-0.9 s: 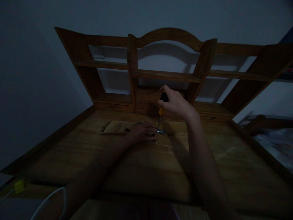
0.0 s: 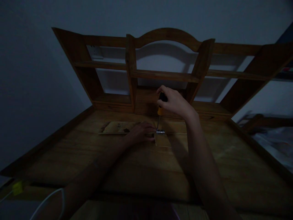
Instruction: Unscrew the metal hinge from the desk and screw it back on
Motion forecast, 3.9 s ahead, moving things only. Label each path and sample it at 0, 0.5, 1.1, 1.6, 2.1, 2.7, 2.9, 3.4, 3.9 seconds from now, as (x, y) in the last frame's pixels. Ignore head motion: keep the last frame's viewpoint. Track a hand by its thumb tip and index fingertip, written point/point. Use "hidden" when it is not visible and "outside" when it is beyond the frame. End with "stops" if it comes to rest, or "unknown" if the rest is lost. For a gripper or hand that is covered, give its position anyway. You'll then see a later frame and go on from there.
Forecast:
left hand: (155, 139)/(157, 132) (155, 140)/(158, 132) (155, 141)/(158, 132) (154, 142)/(155, 133) (154, 141)/(155, 135) (153, 135)/(156, 134) (153, 134)/(156, 133) stops

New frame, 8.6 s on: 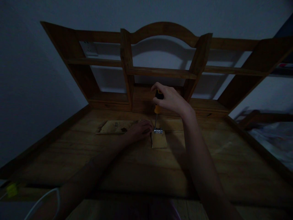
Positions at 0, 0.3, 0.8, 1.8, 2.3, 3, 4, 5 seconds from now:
right hand: (155, 99)/(152, 92) (155, 99)/(151, 91) (154, 99)/(150, 88) (153, 99)/(149, 86) (154, 99)/(150, 88) (153, 98)/(152, 91) stops

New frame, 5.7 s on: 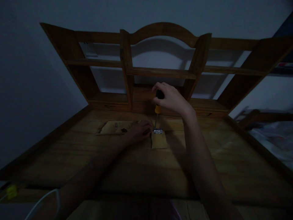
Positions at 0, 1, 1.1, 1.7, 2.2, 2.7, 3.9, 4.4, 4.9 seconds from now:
left hand: (150, 132)/(152, 132) (150, 133)/(152, 132) (149, 133)/(152, 132) (147, 133)/(153, 127) (148, 133)/(154, 128) (148, 134)/(155, 130) (148, 134)/(156, 131) (149, 134)/(156, 131) (149, 135)/(158, 131)
right hand: (156, 99)/(153, 94) (153, 99)/(151, 91) (153, 98)/(152, 92) (155, 98)/(154, 93) (155, 97)/(153, 93) (155, 98)/(153, 93) (155, 98)/(152, 91) (156, 97)/(150, 87) (155, 96)/(151, 90)

